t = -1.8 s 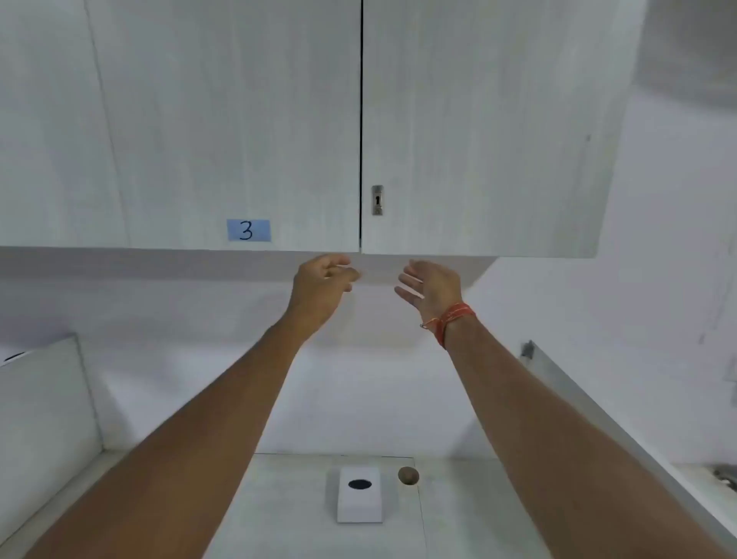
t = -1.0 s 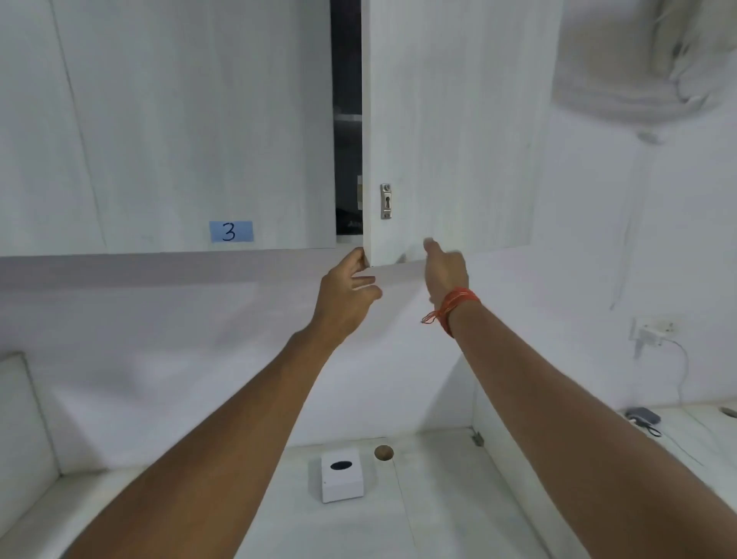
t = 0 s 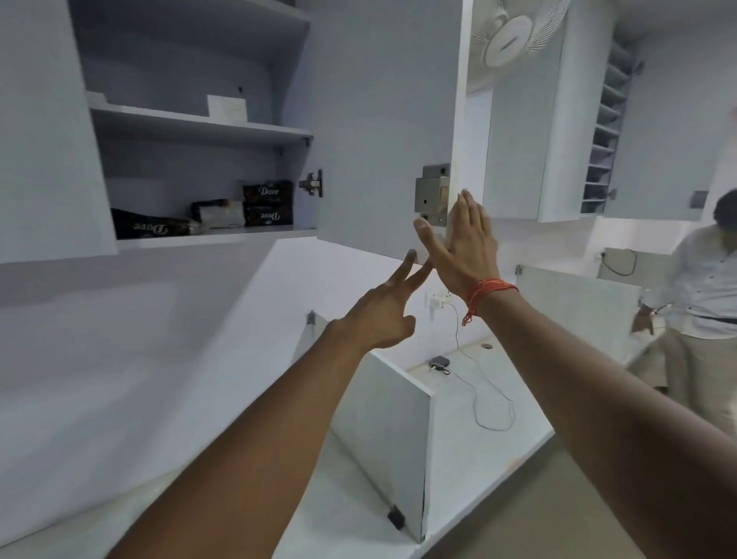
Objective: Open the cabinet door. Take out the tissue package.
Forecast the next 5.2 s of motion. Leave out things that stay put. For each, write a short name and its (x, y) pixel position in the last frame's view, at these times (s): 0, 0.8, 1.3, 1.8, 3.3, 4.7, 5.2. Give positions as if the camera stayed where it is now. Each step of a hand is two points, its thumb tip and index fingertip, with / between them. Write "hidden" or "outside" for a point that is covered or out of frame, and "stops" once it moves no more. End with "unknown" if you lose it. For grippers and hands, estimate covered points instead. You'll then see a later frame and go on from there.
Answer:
cabinet door with keyhole lock: (389, 127) (323, 177) (323, 177) (323, 177) (323, 177) (323, 177) hidden
cabinet door with blue number 3 label: (48, 129) (48, 129) (48, 129) outside hidden hidden hidden
clear and black Dove tissue package: (150, 225) (150, 225) (150, 225) (150, 225) (150, 225) (116, 220) (134, 437)
stack of white tissues: hidden hidden hidden hidden hidden (114, 219) (128, 432)
left hand: (415, 317)/(431, 252) (154, 278)/(126, 221) (37, 279)/(14, 219) (52, 280)/outside unknown
right hand: (420, 219)/(459, 192) (200, 219)/(208, 204) (86, 211)/(92, 213) (41, 200)/(5, 224) unknown

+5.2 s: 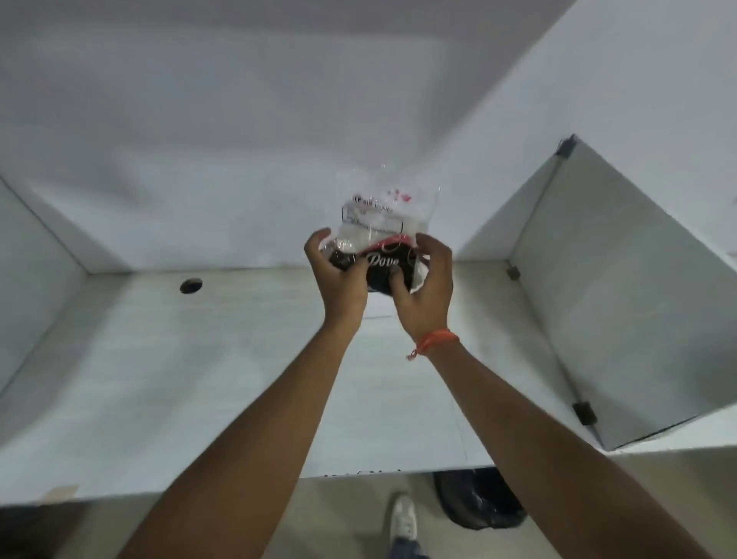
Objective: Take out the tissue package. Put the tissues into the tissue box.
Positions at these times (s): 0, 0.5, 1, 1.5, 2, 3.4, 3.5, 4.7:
clear and black Dove tissue package: (380, 242) (378, 314) (365, 318) (334, 326) (301, 308) (313, 258) stops
stack of white tissues: (378, 236) (380, 325) (372, 335) (386, 313) (384, 349) (376, 363) stops
white tissue box with oval slot: (379, 304) (379, 304) (379, 304) (379, 304) (379, 304) (369, 297) (366, 293) (370, 301)
left hand: (362, 265)/(334, 233) (359, 341)/(341, 313) (351, 347)/(339, 315) (313, 350)/(297, 337) (283, 327)/(262, 345) (351, 292)/(347, 302) (359, 281)/(352, 293) (365, 290)/(362, 308)
right hand: (398, 269)/(416, 238) (401, 286)/(391, 287) (378, 319)/(384, 316) (389, 307)/(387, 303) (390, 340)/(387, 336) (365, 283)/(375, 293) (371, 272)/(376, 290) (370, 282)/(367, 299)

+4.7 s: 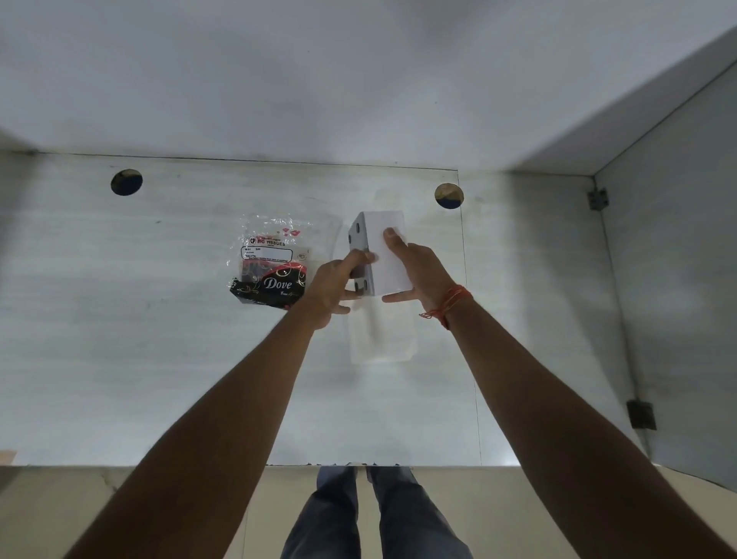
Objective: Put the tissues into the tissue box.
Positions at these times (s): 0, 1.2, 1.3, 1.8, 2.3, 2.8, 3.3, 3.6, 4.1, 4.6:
stack of white tissues: (382, 330) (382, 330) (379, 316) (354, 309) (376, 322) (379, 325) (386, 329) (388, 329) (385, 333) (382, 333)
white tissue box with oval slot: (383, 252) (425, 232) (425, 240) (431, 283) (418, 326) (417, 329) (386, 335) stops
gray square base plate with four feet: (358, 252) (329, 249) stops
left hand: (376, 254)/(370, 265) (375, 281)/(317, 268) (395, 315)/(342, 316) (370, 310)/(359, 296) (386, 331)/(378, 314) (393, 338)/(391, 314) (367, 321)/(359, 328) (368, 326)/(358, 325) (364, 329)/(350, 315) (361, 313)/(348, 294)
right hand: (386, 232)/(380, 254) (455, 216)/(434, 232) (455, 224)/(433, 235) (461, 263)/(436, 282) (432, 292)/(428, 321) (397, 308)/(388, 310) (415, 317)/(425, 329) (414, 321)/(419, 320) (406, 324)/(416, 307) (391, 334)/(403, 307)

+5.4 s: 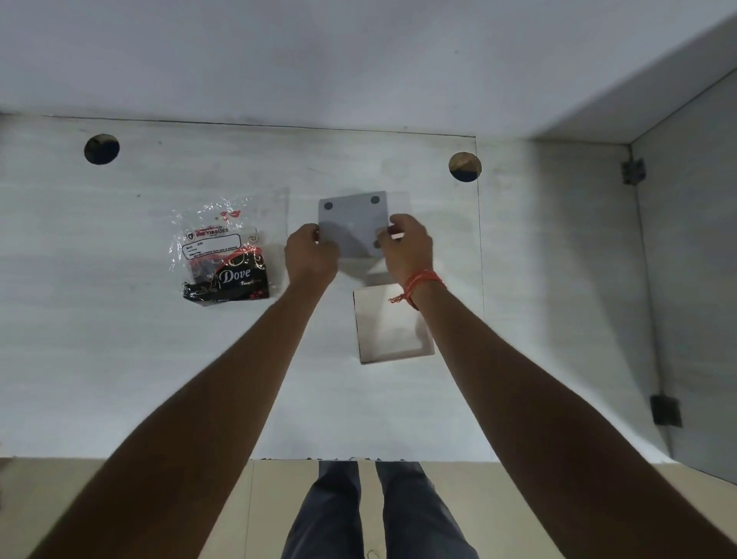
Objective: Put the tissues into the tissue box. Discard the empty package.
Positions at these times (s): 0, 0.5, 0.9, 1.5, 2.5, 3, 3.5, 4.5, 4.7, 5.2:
clear and black Dove tissue package: (222, 254) (222, 254) (222, 254) (222, 254) (222, 254) (222, 254) (214, 257) (528, 449) (563, 529) (560, 506)
stack of white tissues: (391, 324) hidden hidden hidden (378, 177) (376, 178) (376, 178) hidden hidden hidden
white tissue box with oval slot: (393, 325) (393, 325) (393, 325) (393, 325) (378, 184) stops
gray square base plate with four feet: (354, 225) (395, 323) (392, 329) (392, 324) hidden hidden hidden hidden hidden hidden
left hand: (327, 249)/(329, 241) (361, 341)/(366, 326) (356, 330)/(359, 333) (359, 278)/(369, 317) (362, 188)/(361, 184) (214, 188)/(210, 172) (178, 275)/(180, 272) (491, 450)/(497, 424) (506, 484)/(527, 498) (510, 468)/(509, 460)
right hand: (385, 231)/(387, 227) (428, 327)/(424, 327) (438, 323)/(446, 351) (432, 322)/(417, 297) (397, 185)/(397, 192) (274, 211)/(285, 203) (273, 249)/(262, 239) (538, 465)/(549, 443) (570, 519)/(585, 525) (563, 519)/(568, 515)

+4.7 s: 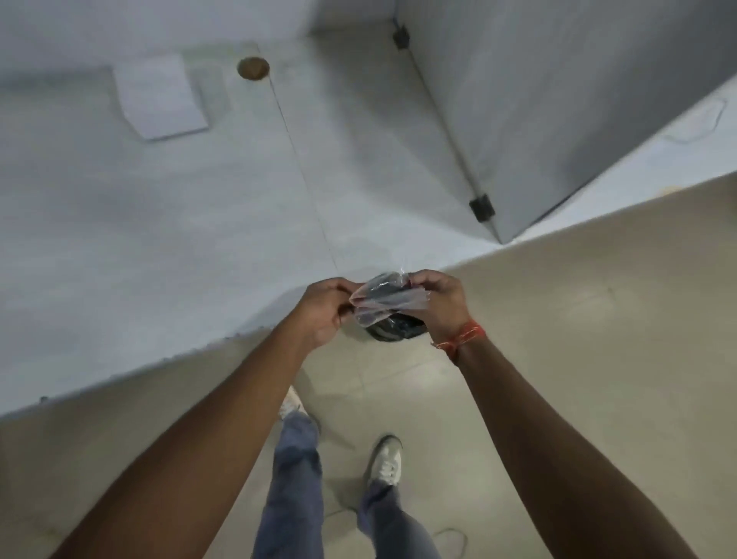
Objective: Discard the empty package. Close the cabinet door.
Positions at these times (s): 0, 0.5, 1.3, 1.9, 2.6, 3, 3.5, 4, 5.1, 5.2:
clear and black Dove tissue package: (387, 300) (424, 318) hidden hidden hidden hidden hidden hidden hidden hidden
left hand: (355, 304)/(360, 297) (391, 319)/(391, 316) (409, 318)/(412, 308) unknown
right hand: (406, 301)/(403, 288) (439, 335)/(438, 327) (426, 320)/(433, 303) unknown

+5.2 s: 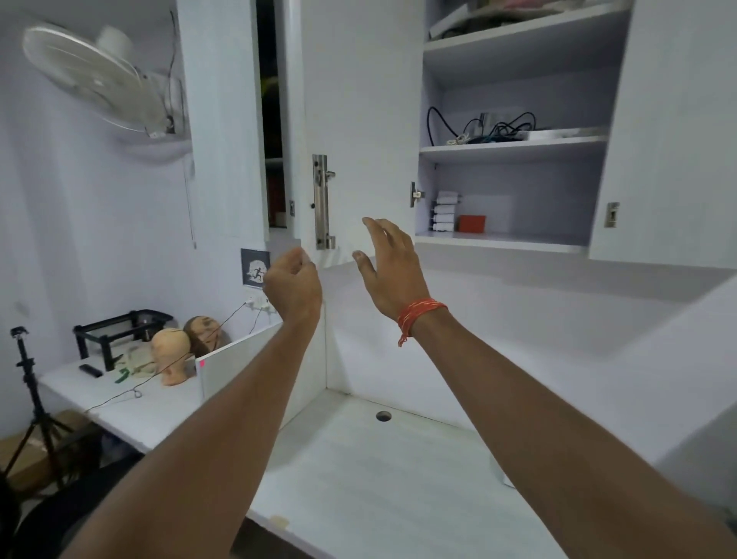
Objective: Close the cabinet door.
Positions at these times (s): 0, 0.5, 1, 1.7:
cabinet door with blue number 3 label: (363, 131) (464, 135) (498, 154) (503, 164)
left hand: (309, 262)/(317, 253) (471, 280)/(488, 241) (551, 286)/(579, 239) (577, 275)/(573, 231)
right hand: (360, 250)/(369, 219) (508, 237)/(517, 218) (596, 242)/(627, 219) (597, 247)/(624, 222)

